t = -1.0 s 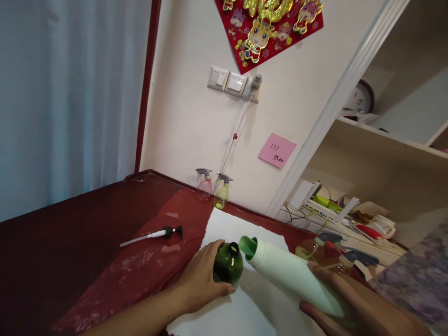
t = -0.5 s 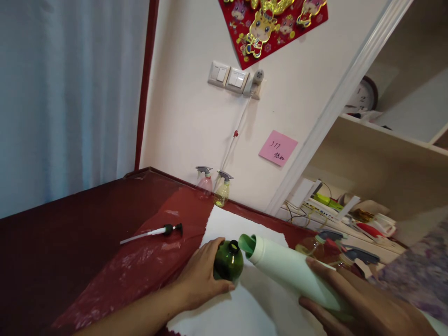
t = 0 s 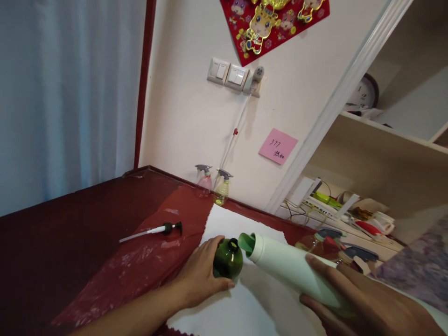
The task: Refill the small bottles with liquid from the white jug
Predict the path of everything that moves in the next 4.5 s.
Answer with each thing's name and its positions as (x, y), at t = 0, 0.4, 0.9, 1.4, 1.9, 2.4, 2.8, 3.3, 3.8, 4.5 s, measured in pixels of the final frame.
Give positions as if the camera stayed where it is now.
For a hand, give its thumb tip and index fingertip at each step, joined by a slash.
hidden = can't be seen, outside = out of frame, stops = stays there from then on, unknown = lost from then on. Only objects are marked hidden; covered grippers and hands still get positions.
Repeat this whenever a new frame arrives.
white detergent jug: (314, 279) (315, 277) (316, 274) (316, 273) stops
right hand: (316, 292)/(308, 261) (321, 294)/(309, 261) (322, 295)/(307, 256) (325, 290)/(309, 256) (323, 289)/(308, 256) (324, 293)/(310, 257) (324, 293)/(308, 257) (325, 293)/(309, 256) (326, 291)/(311, 257) (329, 292)/(311, 257)

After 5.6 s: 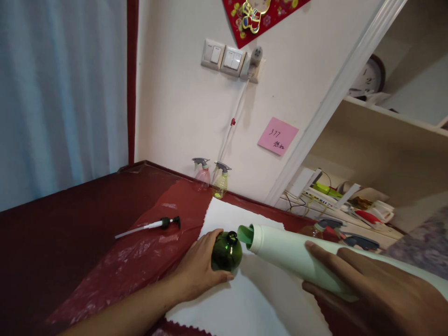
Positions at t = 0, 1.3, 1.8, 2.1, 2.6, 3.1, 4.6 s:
white detergent jug: (319, 262) (320, 262) (319, 262) (320, 262) (320, 263) (313, 272) (247, 203)
left hand: (230, 279)/(223, 232) (230, 277)/(224, 232) (230, 277)/(225, 232) (230, 278)/(224, 232) (230, 279)/(224, 232) (226, 276)/(222, 232) (225, 266)/(214, 225)
right hand: (325, 282)/(310, 246) (328, 284)/(310, 248) (327, 285)/(311, 246) (325, 282)/(309, 247) (327, 281)/(311, 248) (320, 270)/(323, 243) (221, 260)/(237, 227)

